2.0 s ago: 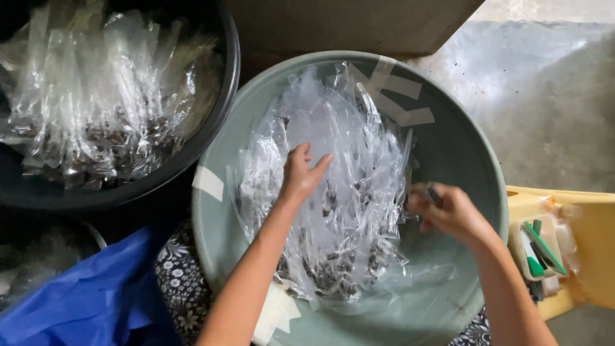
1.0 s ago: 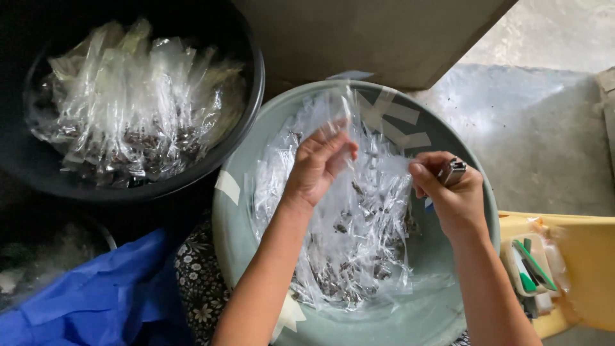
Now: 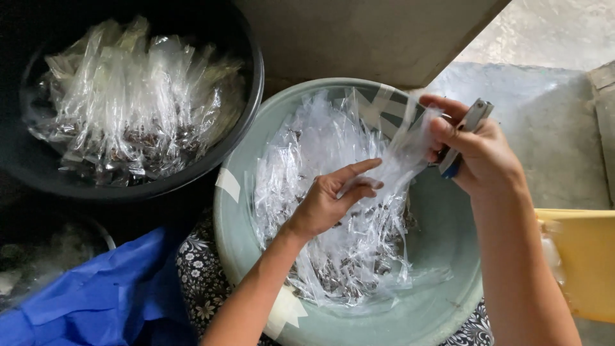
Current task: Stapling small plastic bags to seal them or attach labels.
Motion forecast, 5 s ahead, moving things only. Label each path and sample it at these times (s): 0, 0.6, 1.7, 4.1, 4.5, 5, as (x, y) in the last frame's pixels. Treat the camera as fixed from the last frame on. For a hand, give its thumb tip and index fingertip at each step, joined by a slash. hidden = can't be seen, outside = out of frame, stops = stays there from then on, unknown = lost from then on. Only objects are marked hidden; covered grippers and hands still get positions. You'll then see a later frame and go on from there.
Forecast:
small metal stapler with blue end: (464, 137) (493, 135) (439, 166) (437, 180) (413, 174) (455, 183)
bunch of small clear plastic bags: (404, 156) (411, 145) (380, 179) hidden hidden hidden
left hand: (369, 195)/(377, 161) (336, 177)/(317, 160) (356, 166)/(374, 163) unknown
right hand: (439, 122)/(428, 100) (460, 129)/(459, 120) (401, 165)/(391, 131) (419, 170)/(423, 180) (396, 173)/(399, 173) (429, 171)/(430, 170)

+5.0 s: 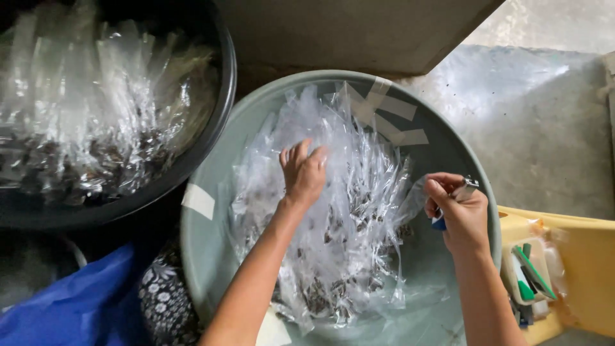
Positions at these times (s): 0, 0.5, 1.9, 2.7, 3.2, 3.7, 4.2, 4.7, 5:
small metal stapler with blue end: (457, 198) (433, 190) (487, 187) (465, 190) (416, 189) (409, 188) (381, 195) (424, 169) (446, 173)
bunch of small clear plastic bags: (408, 205) (375, 192) (398, 211) (387, 201) (358, 201) (350, 212) (344, 193) (375, 231) (176, 85)
left hand: (323, 158)/(323, 155) (375, 193)/(368, 182) (371, 245)/(367, 256) (306, 157)/(306, 150) (330, 208)/(355, 174) (361, 233)/(369, 220) (337, 206)/(339, 224) (360, 267)/(368, 272) (161, 173)/(154, 151)
right hand: (429, 182)/(429, 180) (395, 178)/(398, 152) (437, 189)/(439, 173) (424, 188)/(430, 175) (378, 193)/(375, 160) (362, 200)/(373, 190) (377, 165)/(355, 160) (429, 131)/(422, 156) (441, 146)/(434, 158)

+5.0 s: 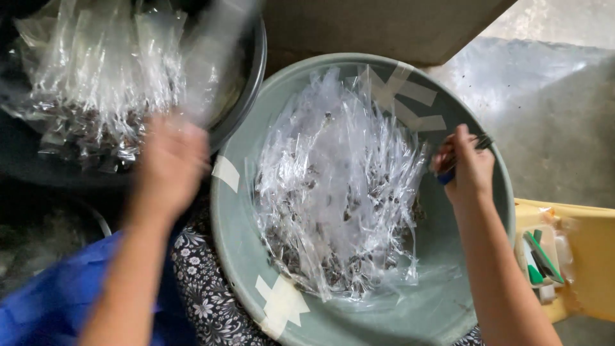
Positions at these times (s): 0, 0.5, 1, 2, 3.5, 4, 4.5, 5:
small metal stapler with blue end: (465, 157) (367, 178) (410, 161) (429, 159) (424, 166) (431, 162) (427, 169) (534, 171)
bunch of small clear plastic bags: hidden hidden hidden (370, 164) (370, 187) (377, 181) (371, 187) (414, 173)
left hand: (193, 147)/(188, 126) (126, 109)/(100, 79) (291, 146)/(289, 151) (368, 170)/(367, 152) (334, 196)/(372, 168) (335, 190)/(364, 158) (351, 185)/(369, 182) (331, 194)/(347, 190)
right hand: (461, 130)/(453, 142) (349, 177)/(353, 184) (384, 160)/(388, 157) (390, 150)/(393, 140) (400, 157)/(384, 139) (403, 154)/(403, 147) (380, 176)/(383, 158) (489, 166)/(497, 146)

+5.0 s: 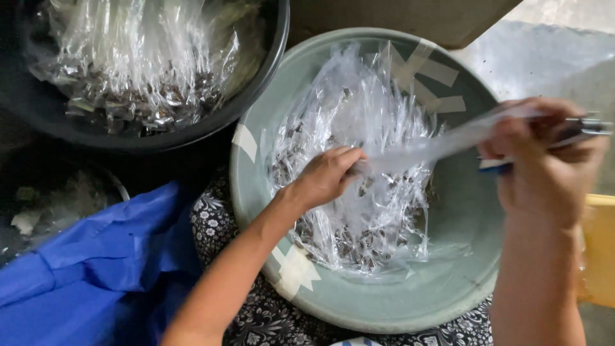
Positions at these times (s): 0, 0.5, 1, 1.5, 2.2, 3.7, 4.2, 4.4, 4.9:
small metal stapler with blue end: (557, 136) (519, 159) (451, 128) (414, 145) (464, 136) (448, 128) (491, 127) (431, 133) (458, 124)
bunch of small clear plastic bags: (432, 146) (438, 149) (393, 144) (381, 141) (182, 13) hidden hidden hidden hidden
bunch of small clear plastic bags: hidden hidden hidden hidden hidden (399, 121) (403, 130) (377, 132) (402, 133)
left hand: (346, 170)/(362, 167) (354, 128)/(366, 127) (384, 155)/(401, 152) (369, 149)/(370, 168) (185, 68)/(184, 71) (389, 111)/(388, 95) (361, 95)/(354, 91) (381, 108)/(368, 106) (382, 139)/(399, 146)
right hand: (511, 133)/(522, 114) (475, 157)/(486, 138) (403, 130)/(410, 122) (412, 112)/(390, 114) (460, 108)/(449, 124) (412, 120)/(416, 99) (447, 116)/(453, 108) (391, 138)/(395, 115) (421, 125)/(418, 99)

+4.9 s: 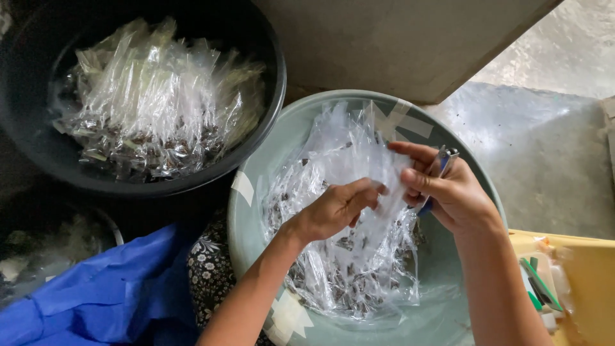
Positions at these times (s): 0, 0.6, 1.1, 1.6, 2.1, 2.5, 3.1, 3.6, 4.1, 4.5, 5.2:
small metal stapler with blue end: (436, 175) (522, 180) (439, 167) (442, 167) (401, 172) (442, 176) (393, 178) (441, 180) (425, 160) (442, 158) (449, 153)
bunch of small clear plastic bags: (388, 183) (428, 177) (396, 178) (393, 168) (382, 197) (201, 75) hidden hidden hidden hidden hidden
bunch of small clear plastic bags: hidden hidden hidden hidden hidden hidden hidden (412, 181) (379, 155) (379, 162) (374, 175)
left hand: (371, 189)/(386, 194) (356, 197)/(354, 179) (368, 145)/(378, 153) (387, 182)/(391, 209) (381, 210)/(375, 227) (194, 137)/(189, 134) (295, 124)/(293, 114) (326, 140)/(324, 143) (376, 140)/(360, 128) (357, 143)/(353, 141) (345, 138)/(346, 120)
right hand: (404, 176)/(400, 153) (483, 175)/(488, 163) (404, 166)/(409, 145) (413, 148)/(417, 143) (412, 137)/(398, 171) (440, 151)/(432, 162) (382, 166)/(385, 171) (423, 162)/(424, 162) (390, 153)/(394, 140) (400, 153)/(407, 144) (408, 159)/(410, 147)

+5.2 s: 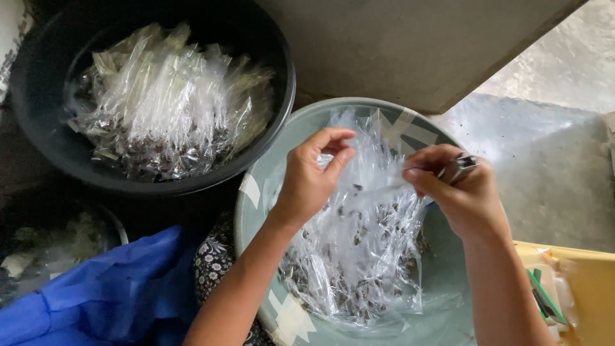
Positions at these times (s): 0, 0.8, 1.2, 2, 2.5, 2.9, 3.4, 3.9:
small metal stapler with blue end: (454, 173) (509, 178) (478, 197) (446, 186) (440, 195) (433, 192) (397, 196) (432, 176)
bunch of small clear plastic bags: (380, 192) (425, 191) (410, 188) (379, 200) (376, 215) (373, 202) (370, 185) (384, 223)
left hand: (352, 155)/(354, 138) (375, 225)/(376, 221) (321, 159)/(313, 157) (371, 150)/(369, 142) (355, 174)/(377, 159) (390, 223)/(389, 171) (365, 194)/(366, 208) (362, 245)/(359, 261)
right hand: (413, 178)/(416, 166) (468, 175)/(476, 163) (440, 194)/(445, 186) (403, 186)/(407, 163) (392, 205)/(395, 173) (388, 201)/(395, 191) (394, 167)/(388, 171) (437, 141)/(420, 176)

